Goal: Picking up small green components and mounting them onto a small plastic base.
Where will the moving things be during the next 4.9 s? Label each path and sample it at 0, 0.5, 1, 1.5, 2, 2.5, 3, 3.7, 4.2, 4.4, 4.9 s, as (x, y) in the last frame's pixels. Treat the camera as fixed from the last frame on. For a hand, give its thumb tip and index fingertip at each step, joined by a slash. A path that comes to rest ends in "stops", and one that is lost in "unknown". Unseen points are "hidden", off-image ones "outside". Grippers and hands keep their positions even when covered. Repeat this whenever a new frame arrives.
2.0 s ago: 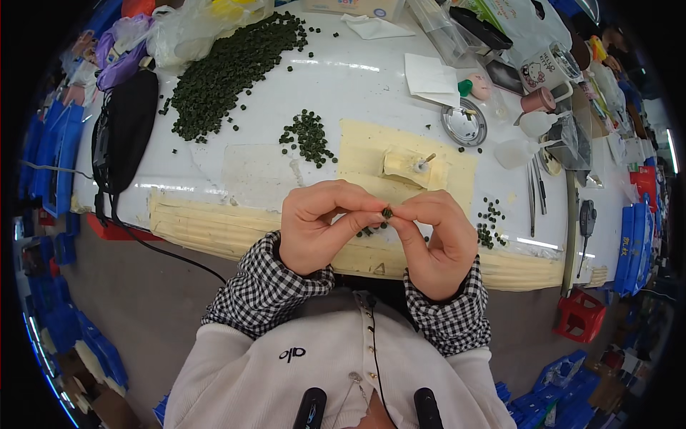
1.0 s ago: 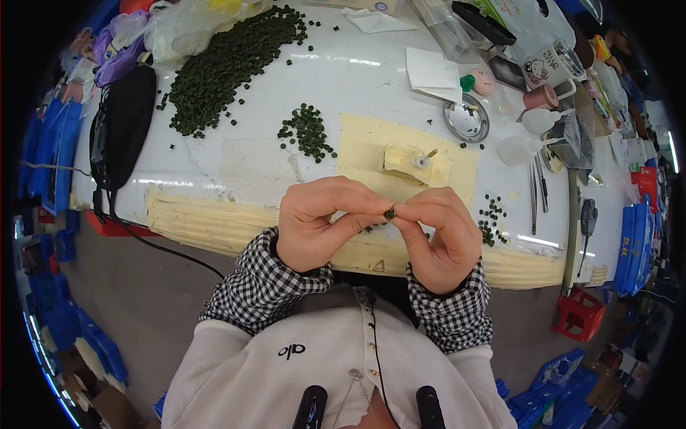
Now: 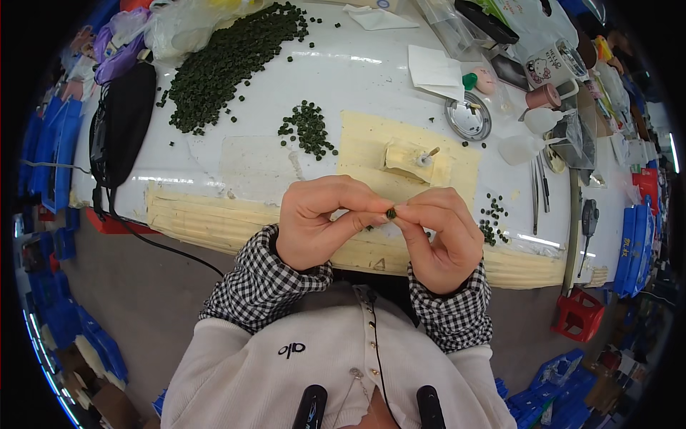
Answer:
small dark green component: (390, 213) (391, 214) (390, 213) (333, 203) hidden hidden hidden hidden hidden hidden hidden
small dark green component: hidden hidden hidden hidden hidden hidden (371, 225) (382, 226) (385, 229) (388, 234) (387, 242)
left hand: (375, 215)/(385, 205) (375, 217)/(387, 205) (373, 215)/(383, 203) (318, 207)/(325, 197) (321, 160)/(326, 148) (325, 180)/(322, 170) (357, 223)/(372, 212) (368, 228)/(383, 208) (373, 237)/(382, 219) (374, 241)/(383, 226) (369, 243)/(383, 231)
right hand: (399, 215)/(404, 209) (397, 218)/(403, 205) (400, 217)/(409, 204) (450, 222)/(456, 218) (434, 223)/(440, 218) (433, 229)/(437, 221) (435, 228)/(437, 221) (407, 243)/(412, 223) (401, 242)/(405, 228) (400, 240)/(404, 231) (398, 245)/(403, 238)

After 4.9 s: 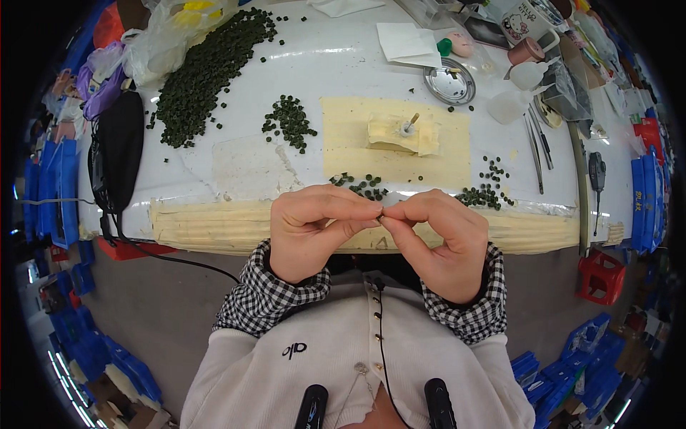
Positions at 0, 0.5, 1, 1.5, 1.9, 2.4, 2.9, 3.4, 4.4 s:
small dark green component: (381, 218) (382, 215) (381, 213) (379, 210) (383, 214) (393, 213) (382, 192) stops
left hand: (364, 222)/(375, 207) (365, 220)/(374, 208) (363, 218)/(373, 206) (365, 215)/(372, 201) (371, 222)/(377, 206) (381, 222)/(386, 204) (371, 205)/(374, 190) (364, 197)/(373, 183) (367, 200)/(373, 181)
right hand: (392, 220)/(395, 210) (393, 220)/(394, 210) (393, 218)/(393, 210) (392, 218)/(390, 205) (401, 221)/(399, 202) (396, 220)/(396, 203) (392, 217)/(384, 186) stops

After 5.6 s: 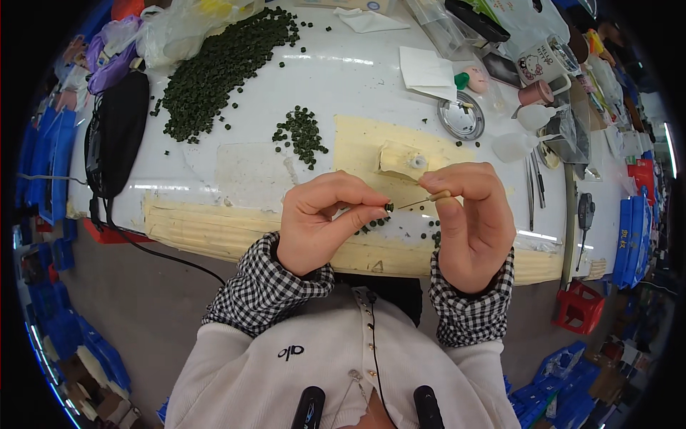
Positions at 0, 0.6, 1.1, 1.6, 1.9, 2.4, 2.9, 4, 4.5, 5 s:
needle tool with wooden handle: (431, 198) (418, 199) (432, 153) (419, 154) stops
small dark green component: (389, 207) (391, 209) (387, 205) (373, 193) (378, 197) (379, 204) (338, 215) hidden hidden hidden
left hand: (375, 215)/(383, 200) (378, 216)/(384, 204) (375, 213)/(381, 202) (362, 202)/(366, 188) (366, 204)/(370, 194) (369, 211)/(374, 201) (325, 221)/(331, 210) (366, 194)/(380, 190) (370, 192)/(388, 182) (376, 198)/(385, 188)
right hand: (433, 194)/(438, 184) (426, 199)/(424, 190) (442, 155)/(448, 150) (398, 222)/(396, 191) (392, 228)/(386, 199) (391, 234)/(388, 206) (443, 228)/(448, 221) (439, 218)/(433, 212) (420, 223)/(418, 208) (406, 215)/(411, 201)

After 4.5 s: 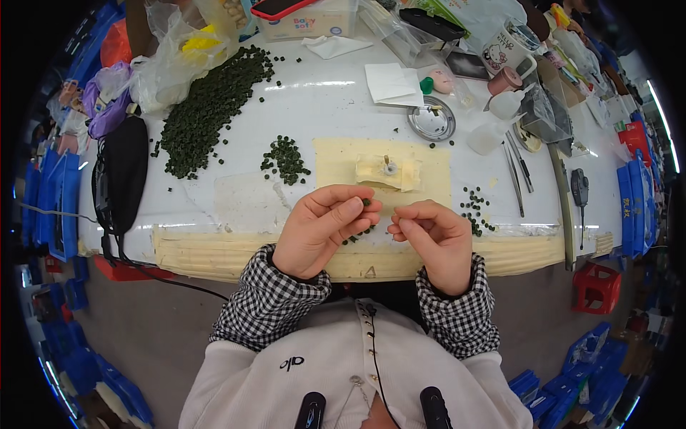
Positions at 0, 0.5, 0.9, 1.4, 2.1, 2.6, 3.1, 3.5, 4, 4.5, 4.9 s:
small dark green component: (367, 202) (368, 206) (369, 210) (368, 211) (363, 206) (369, 215) (373, 214) (377, 222) (386, 223) (380, 226) (383, 227)
left hand: (350, 203)/(366, 192) (356, 208)/(363, 197) (359, 219)/(365, 202) (358, 220)/(365, 205) (355, 211)/(358, 196) (358, 213)/(366, 209) (355, 209)/(368, 215) (359, 211)/(371, 227) (366, 216)/(377, 228) (362, 220)/(374, 229) (371, 237)/(376, 222)
right hand: (402, 225)/(398, 211) (385, 219)/(386, 205) (380, 220)/(384, 205) (382, 224)/(383, 205) (386, 221)/(383, 203) (400, 212)/(389, 206) (377, 219)/(380, 205) (383, 232)/(380, 217) (388, 230)/(388, 214) (388, 236)/(385, 221) (387, 236)/(389, 222)

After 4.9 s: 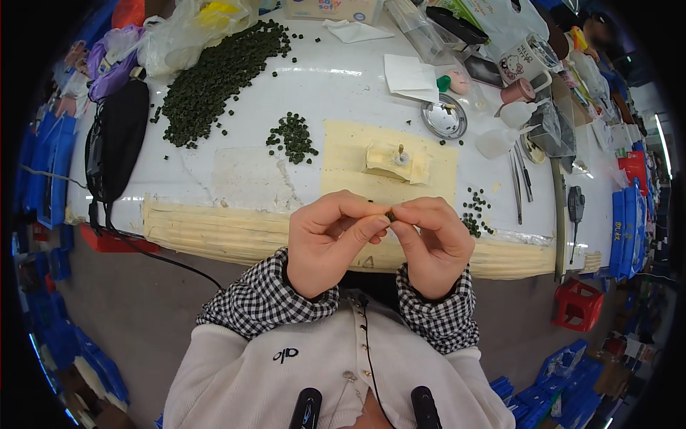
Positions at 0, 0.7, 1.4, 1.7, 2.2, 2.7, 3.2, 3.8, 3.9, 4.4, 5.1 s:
needle tool with wooden handle: (401, 149) (401, 149) (401, 149) (401, 149) (401, 149) (401, 149) (401, 149) (414, 178) (409, 180) (403, 183) (408, 151)
small dark green component: (390, 217) (389, 225) (385, 215) (384, 214) (385, 211) (386, 212) (384, 185) (381, 187) (383, 187) (383, 188) (377, 182)
left hand: (378, 225)/(384, 210) (376, 234)/(382, 218) (369, 222)/(379, 208) (371, 220)/(379, 205) (372, 219)/(380, 202) (372, 218)/(380, 205) (373, 198)/(378, 181) (372, 197)/(377, 180) (373, 197)/(378, 180) (373, 197)/(378, 182) (365, 194)/(371, 179)
right hand: (393, 226)/(398, 212) (391, 234)/(395, 219) (389, 235)/(390, 215) (390, 234)/(390, 215) (391, 232)/(391, 212) (393, 231)/(392, 209) (423, 165)/(428, 149) (423, 169)/(433, 161) (416, 172)/(426, 166) (409, 170)/(414, 167) (420, 160)/(426, 141)

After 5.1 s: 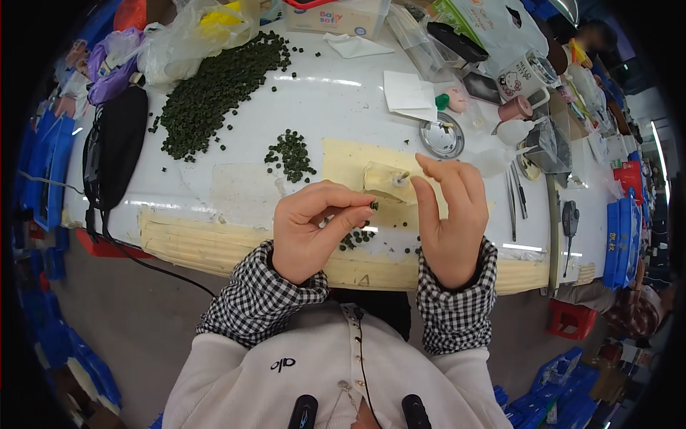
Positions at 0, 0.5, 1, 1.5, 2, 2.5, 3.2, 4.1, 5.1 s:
small dark green component: (374, 205) (377, 207) (379, 211) (342, 219) hidden hidden hidden hidden hidden
left hand: (363, 216)/(368, 201) (362, 215)/(370, 204) (364, 219)/(375, 207) (331, 224)/(334, 215) (288, 194)/(290, 185) (306, 172)/(303, 168) (296, 177)/(293, 171) (356, 214)/(364, 201) (361, 229)/(364, 215)
right hand: (417, 183)/(424, 164) (387, 234)/(383, 208) (388, 239)/(384, 213) (433, 236)/(437, 230) (423, 232)/(428, 231) (438, 221)/(442, 213) (431, 230)/(437, 222) (381, 228)/(387, 213) (382, 230)/(386, 219)

